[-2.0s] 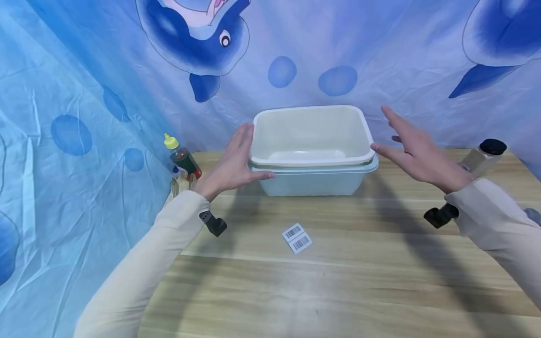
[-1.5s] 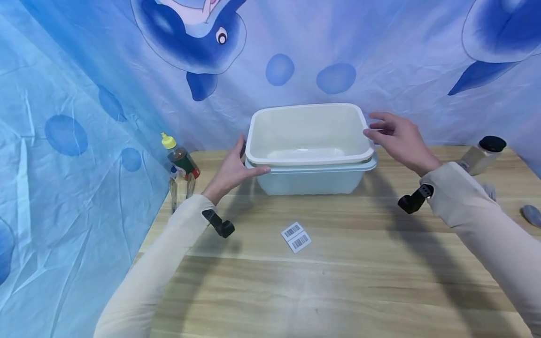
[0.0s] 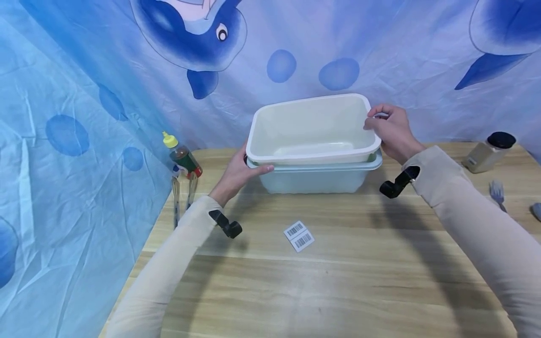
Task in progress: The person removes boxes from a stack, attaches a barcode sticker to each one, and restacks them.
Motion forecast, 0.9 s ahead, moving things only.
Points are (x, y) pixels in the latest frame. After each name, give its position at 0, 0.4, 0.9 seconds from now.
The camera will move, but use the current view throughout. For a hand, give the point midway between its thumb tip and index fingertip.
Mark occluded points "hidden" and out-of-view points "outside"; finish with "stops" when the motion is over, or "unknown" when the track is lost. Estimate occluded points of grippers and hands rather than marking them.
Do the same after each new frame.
white plastic bin: (312, 130) (314, 125) (319, 111)
right hand: (363, 122) (368, 115) (378, 93)

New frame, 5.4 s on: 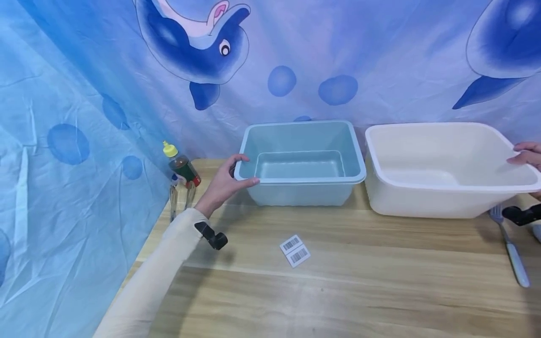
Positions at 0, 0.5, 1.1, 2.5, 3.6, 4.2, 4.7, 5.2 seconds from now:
white barcode sticker: (291, 245) (291, 245) (291, 245) (300, 243) (319, 236) (322, 246) (324, 242) (330, 229)
white barcode sticker: (298, 255) (298, 255) (298, 255) (301, 259) (317, 257) (322, 260) (321, 255) (321, 251)
pale blue sticker backing sheet: (295, 251) (295, 251) (295, 251) (301, 252) (318, 246) (322, 254) (321, 249) (321, 239)
left hand: (248, 170) (247, 169) (233, 194) (284, 249) (303, 249) (315, 247) (314, 244) (308, 240)
right hand: (512, 169) (506, 153) (471, 180) (302, 253) (324, 243) (316, 247) (322, 242) (336, 228)

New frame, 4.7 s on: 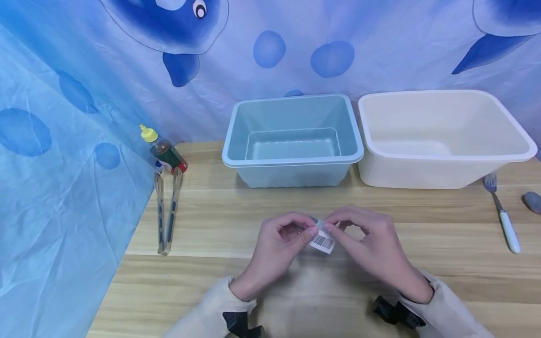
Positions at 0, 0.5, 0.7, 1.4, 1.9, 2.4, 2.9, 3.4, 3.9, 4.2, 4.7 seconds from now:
white barcode sticker: (324, 228) (329, 213) (334, 208) (341, 204) (327, 214) (313, 227) (314, 215) (311, 212) (294, 196) (292, 189) (290, 180)
white barcode sticker: (322, 242) (320, 236) (319, 234) (309, 246) stops
pale blue sticker backing sheet: (322, 237) (321, 225) (319, 224) (309, 237) stops
left hand: (314, 231) (307, 226) (302, 224) (296, 238) (312, 229) (309, 221) (300, 219) (297, 215) (281, 206) (278, 202) (278, 194)
right hand: (323, 230) (335, 212) (342, 204) (347, 200) (331, 212) (311, 230) (321, 221) (321, 216) (301, 206) (298, 201) (296, 193)

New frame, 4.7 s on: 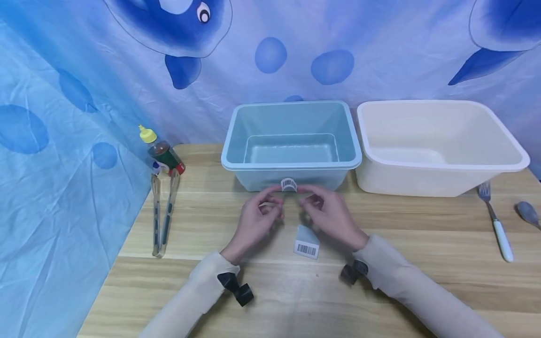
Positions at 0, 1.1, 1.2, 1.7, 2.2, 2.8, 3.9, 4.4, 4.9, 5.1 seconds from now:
left hand: (276, 198) (276, 194) (275, 194) (278, 195) (284, 194) (283, 198) (293, 247) (299, 250) stops
right hand: (294, 197) (297, 192) (297, 192) (294, 193) (287, 192) (293, 195) (311, 251) (310, 251) (309, 247) (306, 245)

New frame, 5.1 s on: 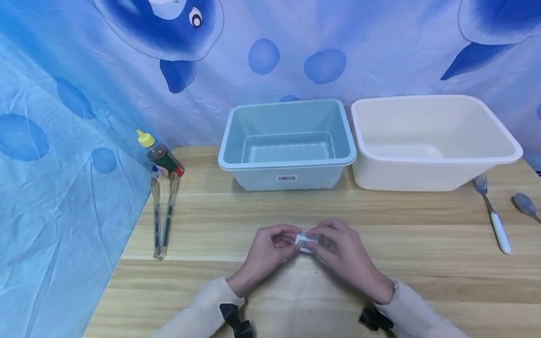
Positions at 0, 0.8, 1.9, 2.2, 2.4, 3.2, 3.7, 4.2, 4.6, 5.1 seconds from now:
white barcode sticker: (305, 244) (307, 243) (300, 249) (305, 243) (303, 239) (308, 225) (318, 219) (376, 212) (414, 194) (423, 180)
pale blue sticker backing sheet: (306, 240) (309, 245) (294, 242) (292, 245) stops
left hand: (296, 244) (304, 242) (283, 234) (284, 236) (290, 236) (293, 229) (302, 222) (357, 218) (397, 202) (409, 191)
right hand: (303, 243) (304, 242) (301, 253) (306, 247) (308, 244) (319, 224) (325, 222) (386, 219) (423, 200) (433, 184)

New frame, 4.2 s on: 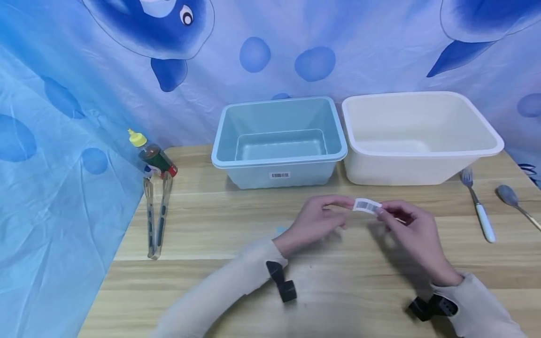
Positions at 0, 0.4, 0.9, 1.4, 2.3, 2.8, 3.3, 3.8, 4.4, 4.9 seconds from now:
white barcode sticker: (367, 206) (403, 188) (412, 174) (412, 171) stops
left hand: (349, 212) (387, 196) (398, 185) (399, 183) (402, 186) (406, 186) (406, 185) (399, 184) (323, 138) (225, 132)
right hand: (377, 212) (411, 193) (421, 178) (421, 174) (426, 172) (424, 169) (426, 167) (412, 173) (428, 131) unknown

